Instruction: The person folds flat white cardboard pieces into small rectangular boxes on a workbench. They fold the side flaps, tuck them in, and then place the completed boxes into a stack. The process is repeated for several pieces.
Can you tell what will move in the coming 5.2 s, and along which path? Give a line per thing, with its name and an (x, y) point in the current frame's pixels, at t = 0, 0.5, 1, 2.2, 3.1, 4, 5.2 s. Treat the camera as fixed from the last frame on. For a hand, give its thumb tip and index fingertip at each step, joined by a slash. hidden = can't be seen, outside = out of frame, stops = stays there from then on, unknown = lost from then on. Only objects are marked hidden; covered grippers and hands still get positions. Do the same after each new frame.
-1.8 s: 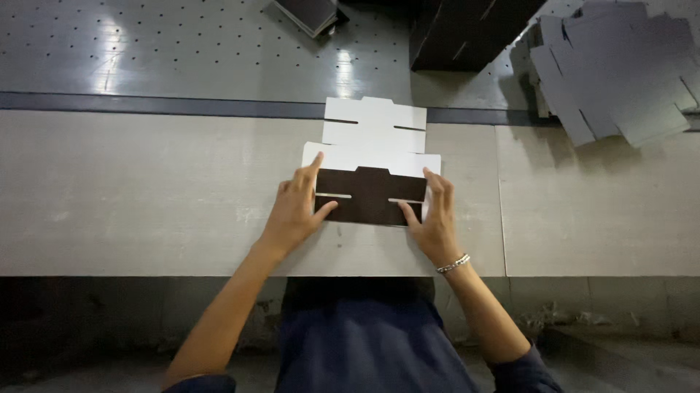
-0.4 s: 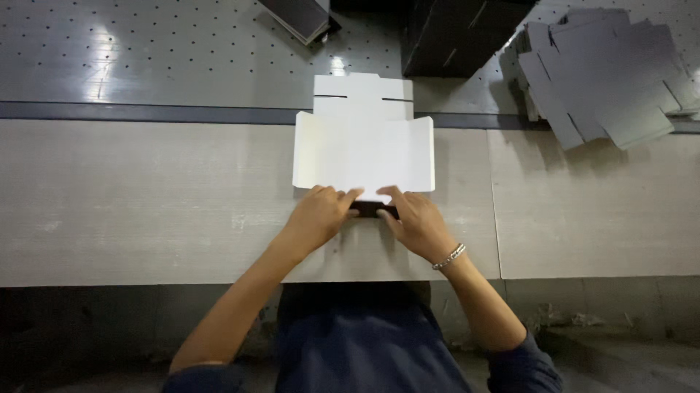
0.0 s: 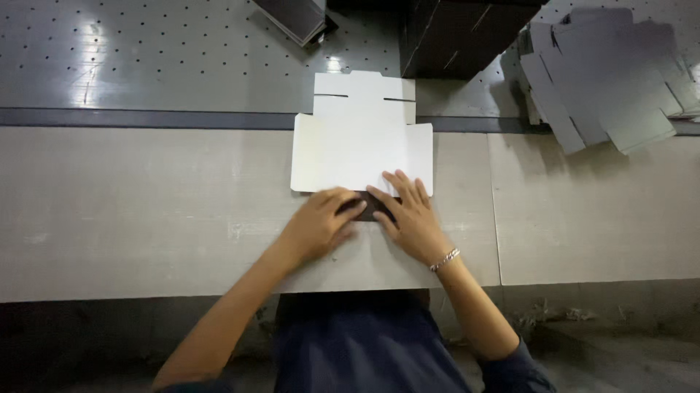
black and white folding cardboard box: (363, 154) (364, 154) (365, 154) (377, 187) (285, 164) (335, 179) (361, 203)
left hand: (359, 230)/(361, 209) (347, 205)/(353, 198) (371, 197)/(373, 165) (328, 202)/(310, 158) (316, 217)/(317, 215) (389, 228)/(386, 180) (321, 253)/(325, 247)
right hand: (376, 214)/(368, 189) (378, 202)/(374, 197) (368, 190)/(376, 172) (332, 200)/(337, 165) (368, 229)/(359, 198) (384, 177)/(413, 152) (398, 264)/(389, 245)

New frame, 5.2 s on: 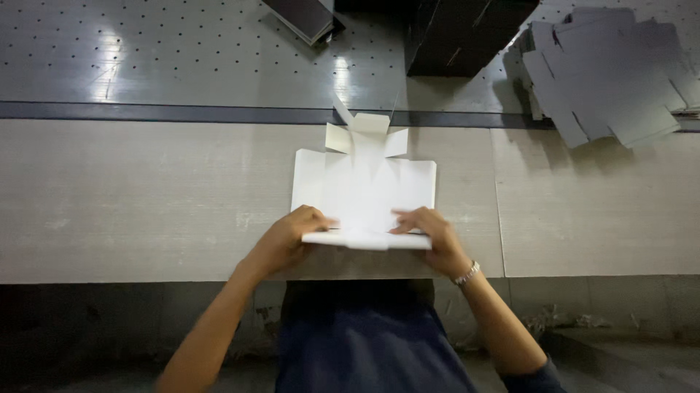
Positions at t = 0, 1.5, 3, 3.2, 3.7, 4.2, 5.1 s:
black and white folding cardboard box: (364, 191) (371, 154) (397, 175) (397, 178) (401, 180) (366, 190) (369, 169)
left hand: (325, 240)/(329, 235) (360, 210)/(358, 189) (344, 216)/(348, 200) (343, 207)/(343, 199) (352, 180)/(342, 141) (318, 173)/(307, 150) (397, 222)/(401, 204)
right hand: (400, 249)/(392, 233) (382, 206)/(382, 176) (363, 239)/(358, 204) (363, 236)/(355, 199) (353, 188)/(356, 150) (361, 270)/(351, 252) (423, 223)/(410, 199)

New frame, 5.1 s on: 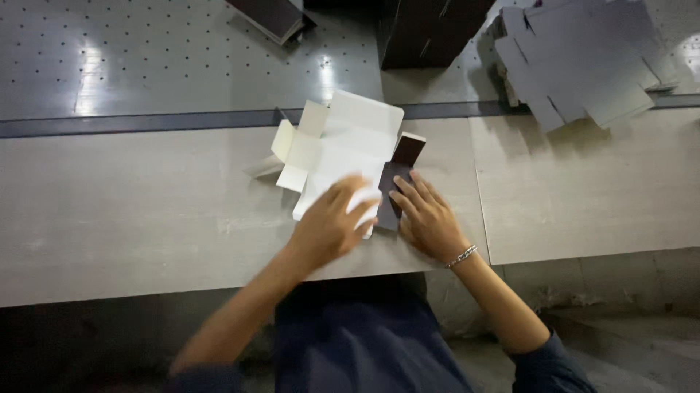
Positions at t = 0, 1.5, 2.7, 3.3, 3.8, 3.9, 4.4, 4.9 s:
black and white folding cardboard box: (347, 166) (354, 165) (352, 162) (353, 160) (351, 153) (352, 152) (350, 163) (354, 178)
left hand: (376, 218)/(379, 200) (326, 188)/(333, 187) (333, 182)/(342, 181) (313, 213)/(343, 182) (339, 184)/(330, 150) (339, 186)/(335, 151) (335, 211)/(335, 196) (337, 214)/(332, 220)
right hand: (406, 217)/(390, 194) (390, 178)/(386, 172) (369, 182)/(368, 182) (385, 199)/(366, 177) (373, 166)/(381, 158) (368, 178)/(380, 172) (352, 206)/(357, 195) (366, 217)/(369, 211)

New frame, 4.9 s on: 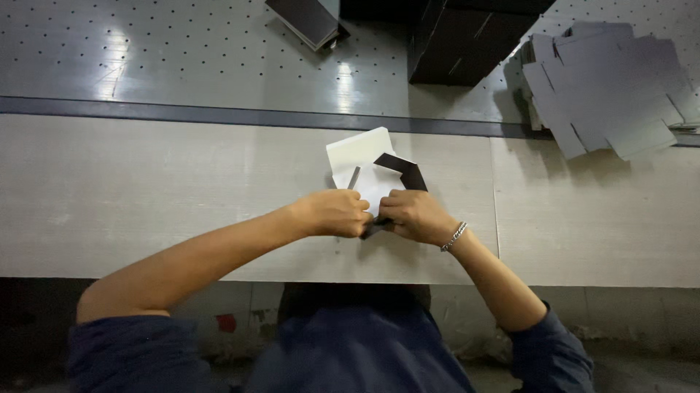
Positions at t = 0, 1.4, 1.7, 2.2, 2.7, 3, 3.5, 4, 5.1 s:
black and white folding cardboard box: (375, 186) (377, 183) (376, 179) (375, 163) (384, 162) (380, 158) (381, 161) (374, 159) (376, 158)
left hand: (355, 219)/(350, 224) (358, 215)/(367, 209) (370, 216)/(375, 207) (376, 222)/(366, 196) (374, 213)/(378, 190) (369, 211)/(381, 184) (386, 220)/(368, 191) (372, 214)/(382, 189) (375, 207)/(361, 184)
right hand: (383, 225)/(388, 220) (409, 224)/(402, 207) (392, 231)/(388, 213) (395, 200)/(386, 199) (404, 198)/(397, 198) (408, 193)/(399, 193) (407, 201)/(389, 196) (392, 191)/(390, 192) (390, 220)/(378, 197)

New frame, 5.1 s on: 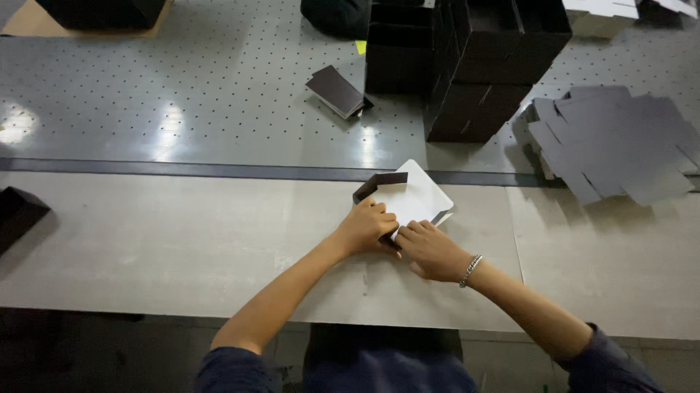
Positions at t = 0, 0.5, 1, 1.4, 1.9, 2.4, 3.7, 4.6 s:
black and white folding cardboard box: (399, 207) (395, 210) (404, 232) (398, 227) (392, 220) (392, 220) (397, 213) (400, 222)
left hand: (400, 252)/(386, 231) (393, 267)/(390, 240) (395, 258)/(380, 247) (380, 231)/(372, 229) (377, 219)/(375, 218) (380, 219)/(375, 219) (380, 221)/(379, 202) (386, 260)/(386, 238)
right hand: (415, 265)/(402, 243) (414, 253)/(406, 236) (402, 251)/(404, 224) (424, 236)/(425, 234) (405, 223)/(407, 222) (405, 223)/(407, 220) (424, 215)/(432, 193) (396, 250)/(399, 235)

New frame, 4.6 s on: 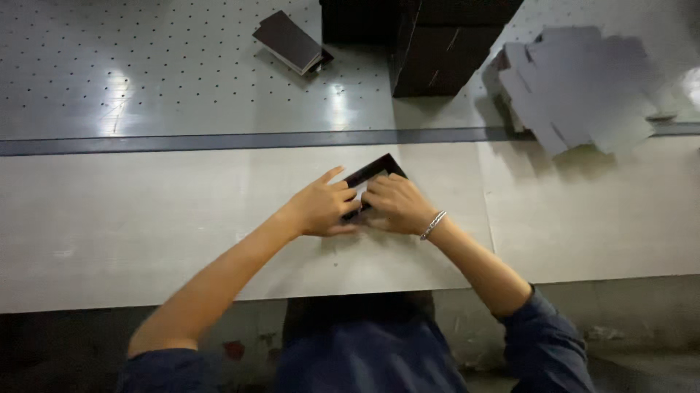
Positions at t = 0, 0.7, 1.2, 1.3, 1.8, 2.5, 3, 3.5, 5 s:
black and white folding cardboard box: (369, 188) (368, 193) (367, 188) (366, 188) (366, 186) (372, 198) (344, 185) (341, 179) (330, 165)
left hand: (355, 229)/(354, 206) (365, 249)/(354, 220) (352, 231)/(353, 213) (353, 232)/(352, 213) (355, 236)/(356, 210) (348, 233)/(364, 211) (348, 223)/(358, 203) (338, 217)/(351, 205) (321, 186)/(312, 146)
right hand: (366, 218)/(368, 201) (365, 217)/(368, 204) (369, 216)/(374, 201) (366, 217)/(374, 201) (366, 215)/(373, 197) (368, 229)/(376, 206) (371, 222)/(371, 213) (376, 206)/(371, 204) (312, 54)/(327, 49)

